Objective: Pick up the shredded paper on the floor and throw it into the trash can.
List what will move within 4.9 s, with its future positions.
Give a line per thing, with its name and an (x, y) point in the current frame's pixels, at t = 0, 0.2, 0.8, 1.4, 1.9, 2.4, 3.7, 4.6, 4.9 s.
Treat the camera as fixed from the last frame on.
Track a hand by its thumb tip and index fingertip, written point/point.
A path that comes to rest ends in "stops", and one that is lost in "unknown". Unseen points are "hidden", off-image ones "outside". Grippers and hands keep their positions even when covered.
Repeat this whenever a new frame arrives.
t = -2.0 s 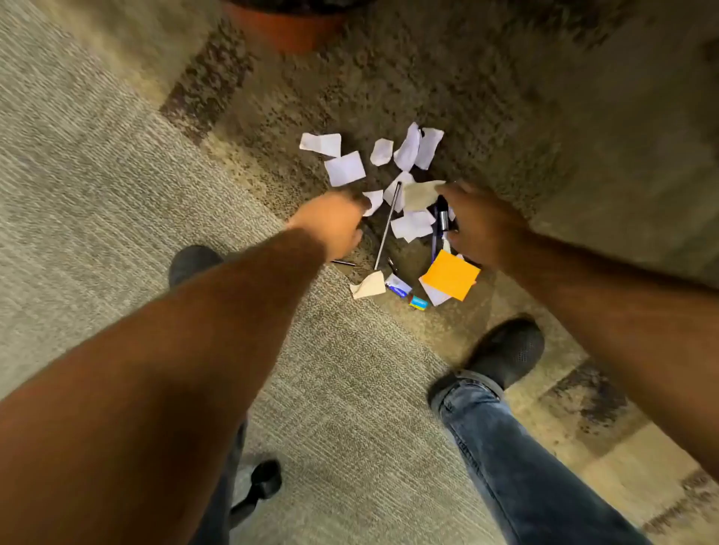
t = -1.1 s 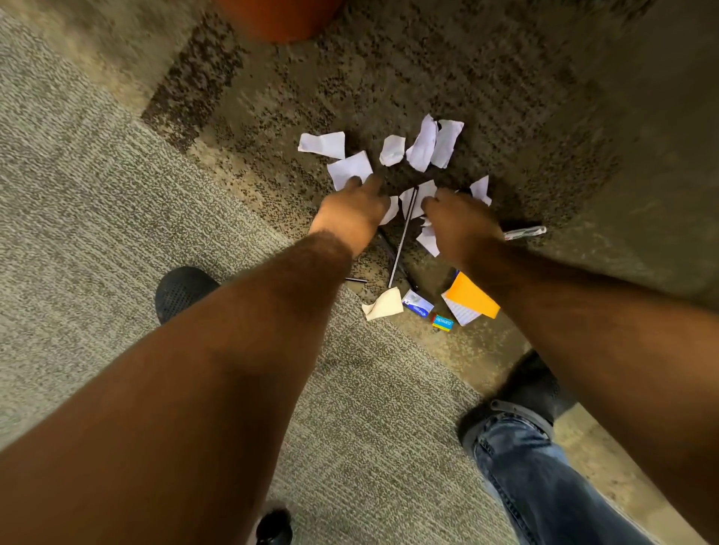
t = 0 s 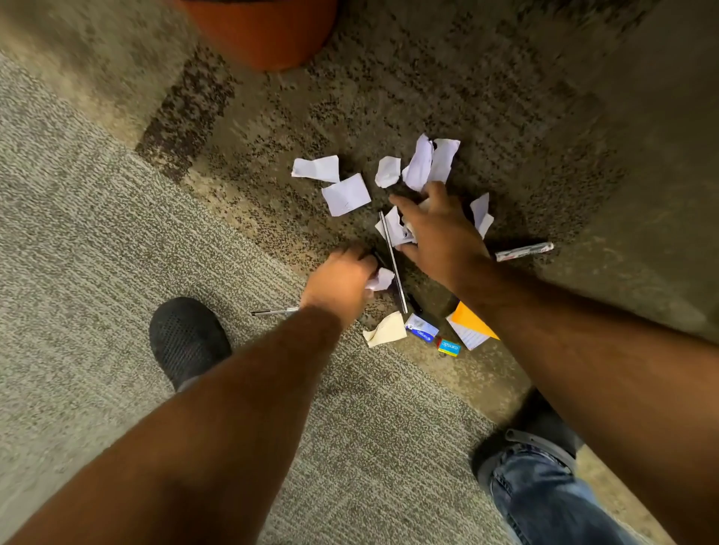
bunch of white paper scraps: (380, 280) (375, 271) (358, 222) (364, 225) (343, 210) (389, 186) (433, 194) (423, 158) (391, 154)
bunch of white and beige paper scraps: (402, 226) (400, 223) (494, 209) (444, 261) (429, 263) (428, 260) (501, 234) (416, 265) (416, 262)
left hand: (369, 291)/(370, 271) (361, 270)/(360, 263) (331, 218)/(341, 201) (347, 226)/(347, 219) (328, 207)/(325, 202) (374, 188)/(377, 153) (404, 186)/(448, 141) (419, 167)/(410, 155) (391, 160)/(392, 156)
right hand: (403, 248)/(399, 198) (415, 235)/(407, 216) (492, 207)/(491, 190) (454, 268)/(447, 239) (453, 269)/(441, 238) (444, 233)/(434, 226) (490, 209)/(490, 202) (436, 267)/(406, 236) (436, 262)/(423, 250)

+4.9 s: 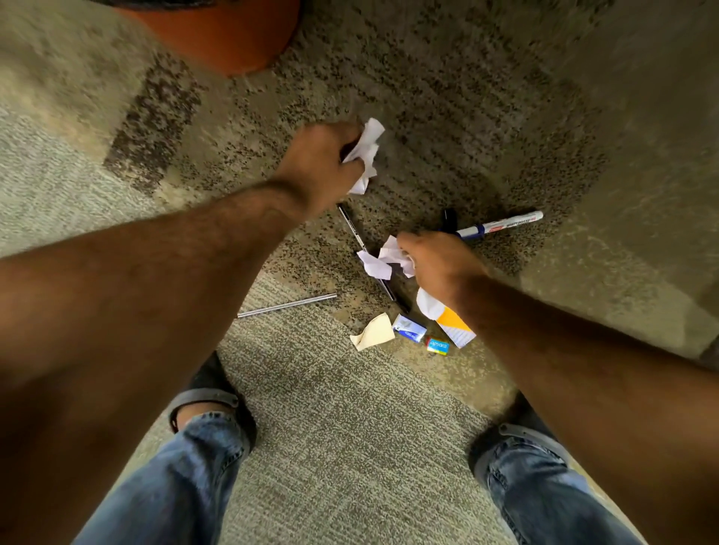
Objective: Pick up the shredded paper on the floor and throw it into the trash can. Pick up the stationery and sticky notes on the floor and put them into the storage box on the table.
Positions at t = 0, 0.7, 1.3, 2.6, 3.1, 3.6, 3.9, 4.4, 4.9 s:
bunch of white paper scraps: (364, 155) (360, 170) (294, 117) outside outside stops
bunch of white and beige paper scraps: (401, 261) (413, 256) (473, 147) outside stops
orange sticky note: (454, 319) (454, 319) (454, 319) (454, 319) (454, 319) (454, 319) (454, 319) (454, 319) (468, 311)
left hand: (362, 161)/(364, 157) (350, 193)/(355, 197) (287, 132)/(260, 152) outside (228, 147)/(215, 100) (409, 305)/(418, 275) (398, 354)/(398, 327) (378, 365)/(388, 337) (392, 351)/(382, 313)
right hand: (419, 261)/(405, 249) (427, 253)/(424, 242) (470, 148)/(489, 129) unknown

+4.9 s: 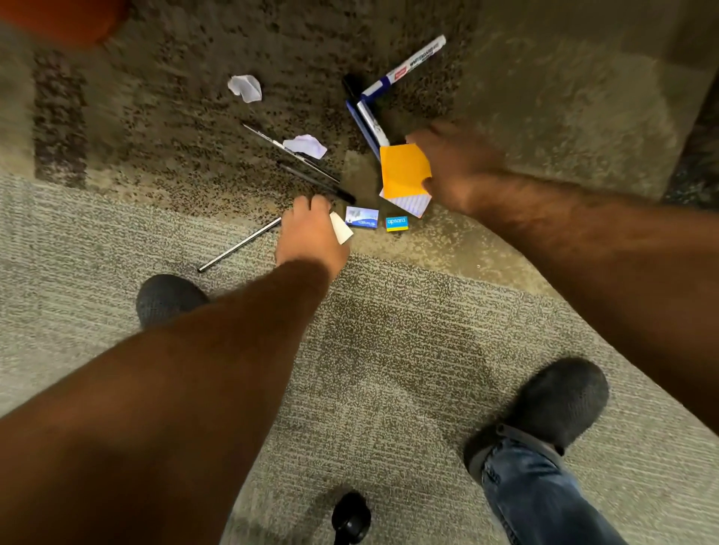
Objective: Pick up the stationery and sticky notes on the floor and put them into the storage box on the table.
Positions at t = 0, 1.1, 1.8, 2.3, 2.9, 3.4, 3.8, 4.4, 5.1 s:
cream sticky note: (339, 228) (282, 237) (301, 197) (270, 189) (274, 182) (259, 133) hidden hidden hidden
orange sticky note: (406, 170) (434, 176) (417, 184) (373, 221) (376, 218) (377, 237) hidden hidden hidden
thin silver pen: (240, 244) (240, 245) (270, 221) (291, 203) (297, 204) (291, 145) hidden hidden hidden
thin silver pen: (291, 153) (291, 153) (291, 153) (291, 153) (293, 152) (277, 119) hidden hidden hidden
left hand: (349, 242)/(326, 209) (276, 244)/(267, 235) (296, 215)/(291, 194) (276, 181)/(264, 178) (278, 180)/(278, 170) (268, 120)/(278, 111) unknown
right hand: (435, 179)/(414, 135) (445, 179)/(446, 156) (381, 123)/(381, 136) (326, 181)/(335, 165) (332, 184)/(342, 178) (329, 158)/(322, 152) unknown

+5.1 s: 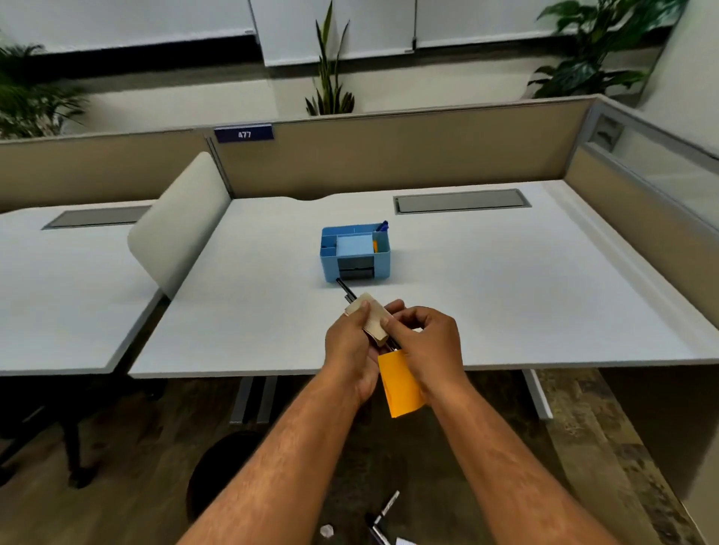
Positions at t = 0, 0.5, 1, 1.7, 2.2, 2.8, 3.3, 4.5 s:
cream sticky note: (372, 316) (388, 325) (302, 332) (334, 299) (380, 262) (375, 259) (368, 259) (414, 225)
orange sticky note: (401, 383) (433, 377) (369, 393) (392, 288) (407, 248) (384, 237) (381, 247) (378, 244)
thin silver pen: (354, 305) (360, 321) (294, 332) (345, 322) (385, 293) (377, 290) (371, 290) (382, 268)
thin silver pen: (362, 309) (370, 322) (290, 323) (337, 303) (375, 272) (366, 268) (357, 269) (372, 245)
left hand: (367, 307)/(369, 304) (376, 314)/(383, 311) (324, 317)/(321, 326) (339, 286)/(342, 284) (379, 259)/(381, 265) (374, 255)/(358, 259) (367, 256)/(347, 263) (372, 240)/(383, 241)
right hand: (386, 314)/(390, 320) (401, 326)/(404, 322) (322, 342)/(317, 336) (390, 256)/(374, 245) (413, 227)/(400, 219) (397, 223)/(388, 221) (384, 236)/(379, 241) (406, 223)/(407, 217)

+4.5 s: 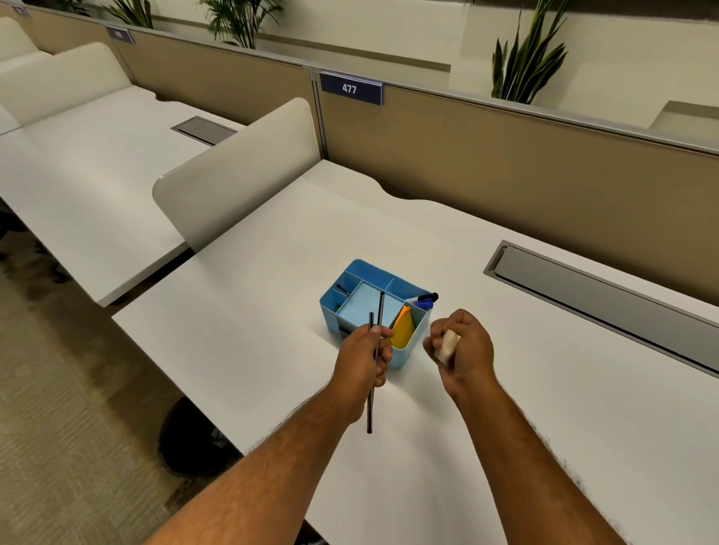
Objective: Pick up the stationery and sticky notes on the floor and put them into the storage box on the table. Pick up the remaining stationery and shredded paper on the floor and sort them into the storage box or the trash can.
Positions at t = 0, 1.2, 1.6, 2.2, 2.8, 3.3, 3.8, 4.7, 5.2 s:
cream sticky note: (448, 345) hidden hidden (343, 360) (201, 435) (117, 478) (183, 468) hidden hidden
thin silver pen: (371, 373) (364, 252) (342, 288) (356, 278) (356, 278) (356, 278) hidden hidden hidden
thin silver pen: (379, 331) (368, 252) (346, 289) (359, 277) (359, 277) (359, 277) hidden hidden hidden
left hand: (374, 330)/(393, 339) (330, 369)/(320, 359) (323, 368)/(320, 362) (317, 363)/(324, 361) (202, 421)/(200, 417) (110, 477)/(110, 459) (152, 531)/(149, 520) outside outside
right hand: (442, 332)/(441, 329) (376, 225)/(378, 229) (357, 276)/(356, 278) (345, 308)/(343, 314) (211, 415)/(210, 414) (122, 488)/(114, 478) (184, 482)/(191, 467) outside outside

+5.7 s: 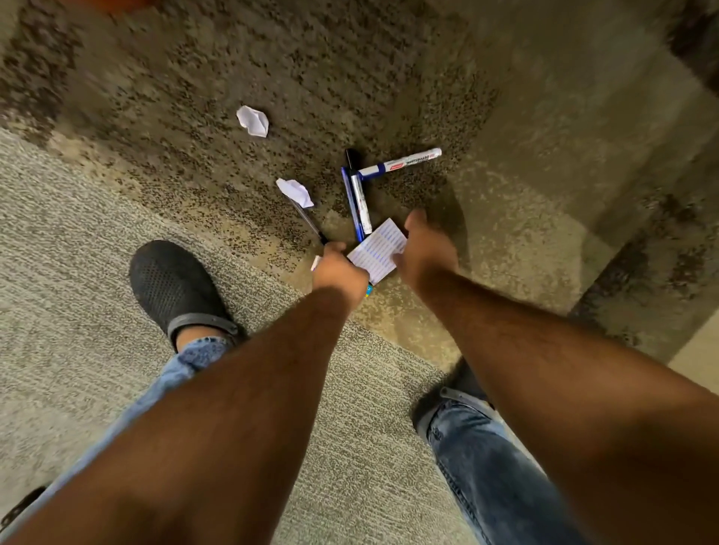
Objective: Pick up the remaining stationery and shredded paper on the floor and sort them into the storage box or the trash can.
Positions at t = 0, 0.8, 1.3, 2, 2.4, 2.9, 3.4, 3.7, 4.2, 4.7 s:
small lined notepad: (377, 251) (329, 237) (250, 224) (269, 196) (313, 178) (291, 171) (307, 44) hidden hidden hidden
blue ballpoint pen: (352, 205) (352, 205) (352, 205) (343, 217) (325, 197) (281, 171) (275, 22) hidden hidden hidden
black-capped white marker: (358, 192) (358, 192) (355, 184) (352, 193) (333, 170) (355, 175) (318, 35) hidden hidden hidden
left hand: (360, 271)/(345, 251) (311, 224)/(310, 216) (237, 231)/(206, 206) (272, 220)/(274, 203) (326, 199)/(326, 193) (293, 186)/(288, 187) (314, 72)/(288, 69) unknown
right hand: (400, 255)/(413, 228) (409, 247)/(401, 235) (353, 229)/(369, 192) (347, 243)/(341, 223) (332, 223)/(327, 203) (341, 220)/(344, 199) (348, 149)/(351, 105) unknown

